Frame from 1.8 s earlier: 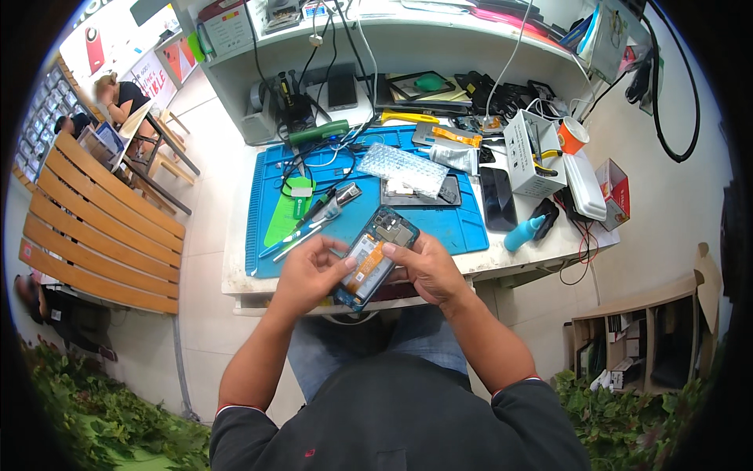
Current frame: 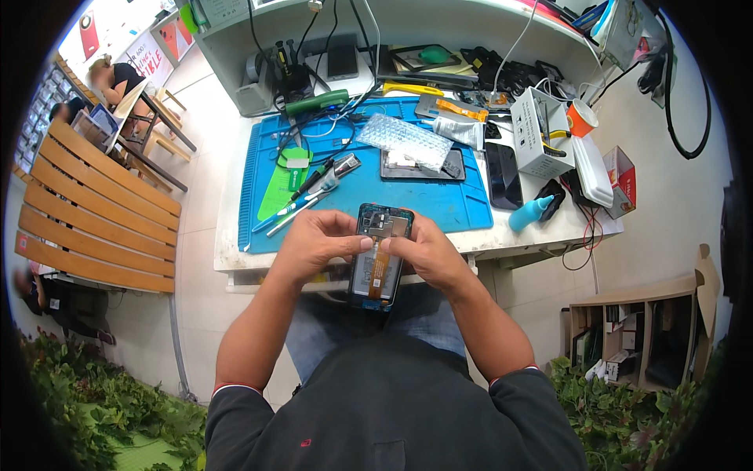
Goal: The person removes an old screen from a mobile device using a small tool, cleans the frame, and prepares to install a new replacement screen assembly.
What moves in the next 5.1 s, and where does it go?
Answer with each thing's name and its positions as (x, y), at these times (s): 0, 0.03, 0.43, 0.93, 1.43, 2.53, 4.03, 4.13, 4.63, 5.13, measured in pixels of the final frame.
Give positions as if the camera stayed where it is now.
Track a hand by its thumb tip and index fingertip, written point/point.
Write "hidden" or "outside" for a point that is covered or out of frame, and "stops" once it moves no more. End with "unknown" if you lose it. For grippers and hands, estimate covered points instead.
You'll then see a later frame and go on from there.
opened smartphone: (380, 257) (380, 257) (382, 259) (380, 257) (382, 255) (384, 258) (381, 249) (381, 251) (380, 240) (379, 243)
right hand: (380, 239)/(373, 222) (379, 239)/(373, 223) (378, 238)/(374, 225) (379, 242)/(377, 225) (381, 239)/(380, 228) (382, 238)/(382, 226) (386, 221)/(384, 211) (388, 216)/(383, 212) (387, 217)/(379, 215) (391, 221)/(380, 219)

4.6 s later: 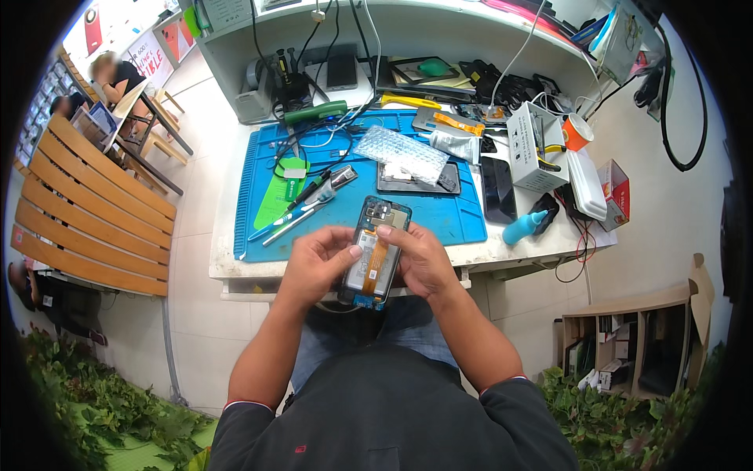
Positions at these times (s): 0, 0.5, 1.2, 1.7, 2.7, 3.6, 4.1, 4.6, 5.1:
opened smartphone: (375, 252) (374, 255) (380, 253) (382, 254) (426, 202) (447, 106) (451, 108) (445, 108) (416, 106)
black charging cable: (288, 147) (288, 147) (288, 147) (288, 147) (288, 147) (289, 144) (277, 143) (327, 125) (328, 116)
left hand: (358, 250)/(361, 236) (357, 253)/(362, 239) (364, 255)/(367, 239) (365, 257)/(368, 240) (277, 218)/(279, 206) (290, 144)/(284, 144) (277, 137)/(267, 144) (339, 126)/(336, 118) (329, 126)/(323, 122)
right hand: (383, 230)/(375, 228) (387, 234)/(375, 232) (391, 236)/(382, 227) (392, 235)/(384, 226) (410, 226)/(406, 207) (425, 106)/(428, 104) (430, 107)/(432, 104) (425, 104)/(427, 108) (402, 110)/(398, 107)

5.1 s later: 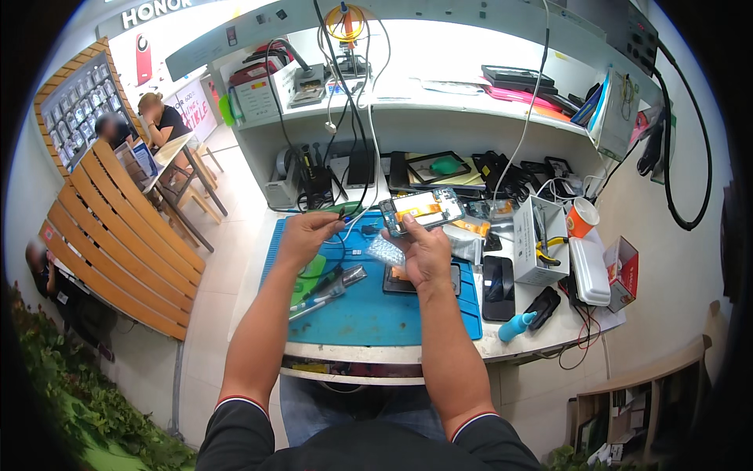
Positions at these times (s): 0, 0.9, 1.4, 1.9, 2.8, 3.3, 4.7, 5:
opened smartphone: (421, 211) (419, 213) (414, 214) (413, 215) (414, 213) (388, 230) (324, 216) (327, 217)
black charging cable: (342, 217) (359, 233) (359, 234) (359, 233) (362, 214) (359, 205) (373, 214) (375, 213)
left hand: (343, 226)/(339, 220) (360, 239)/(358, 232) (362, 239)/(359, 236) (361, 239)/(357, 238) (373, 248)/(365, 224) (379, 265)/(370, 222) (332, 226)/(336, 216) (335, 229)/(338, 218)
right hand: (407, 215)/(405, 210) (392, 225)/(401, 216) (390, 227)/(398, 218) (388, 227)/(394, 219) (380, 231)/(395, 222) (362, 247)/(375, 225) (358, 246)/(362, 235) (359, 246)/(362, 238)

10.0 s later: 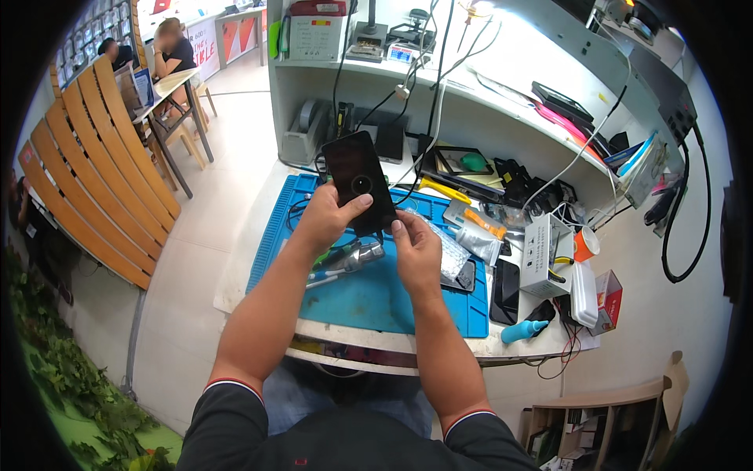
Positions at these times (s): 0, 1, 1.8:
opened smartphone: (359, 184) (363, 185) (469, 208)
black charging cable: (407, 197) (409, 193) (392, 205)
left hand: (370, 197)/(369, 191) (372, 208)/(372, 194) (441, 227)/(441, 205)
right hand: (393, 221)/(391, 213) (400, 220)/(395, 211) (464, 206)/(445, 191)

